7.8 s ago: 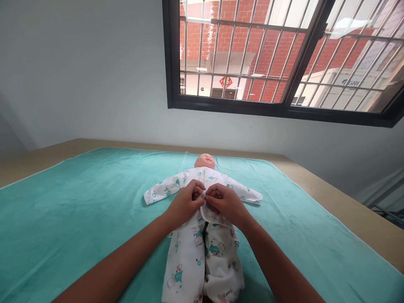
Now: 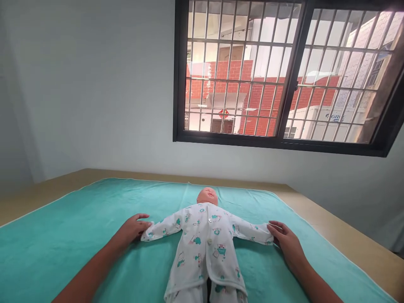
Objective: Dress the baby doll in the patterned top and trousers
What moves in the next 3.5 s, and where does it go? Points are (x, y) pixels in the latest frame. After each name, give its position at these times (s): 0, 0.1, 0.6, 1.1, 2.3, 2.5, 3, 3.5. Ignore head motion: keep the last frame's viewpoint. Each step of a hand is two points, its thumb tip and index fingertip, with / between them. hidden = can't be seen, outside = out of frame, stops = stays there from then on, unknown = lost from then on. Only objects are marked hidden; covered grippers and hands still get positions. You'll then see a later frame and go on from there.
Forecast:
left hand: (154, 220)/(151, 216) (154, 221)/(150, 216) (140, 212)/(137, 207) (151, 219)/(155, 213) (167, 224)/(168, 219) stops
right hand: (269, 226)/(269, 223) (269, 226)/(269, 223) (272, 226)/(278, 215) (271, 229)/(267, 221) (247, 241)/(242, 222) stops

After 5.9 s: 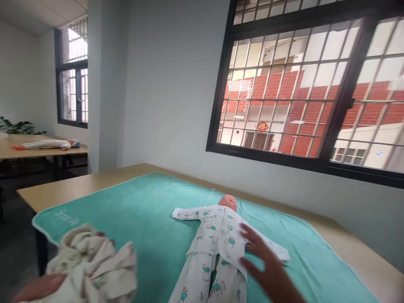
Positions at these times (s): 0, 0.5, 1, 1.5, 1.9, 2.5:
crumpled cream cloth bundle: hidden hidden (345, 292) outside outside outside

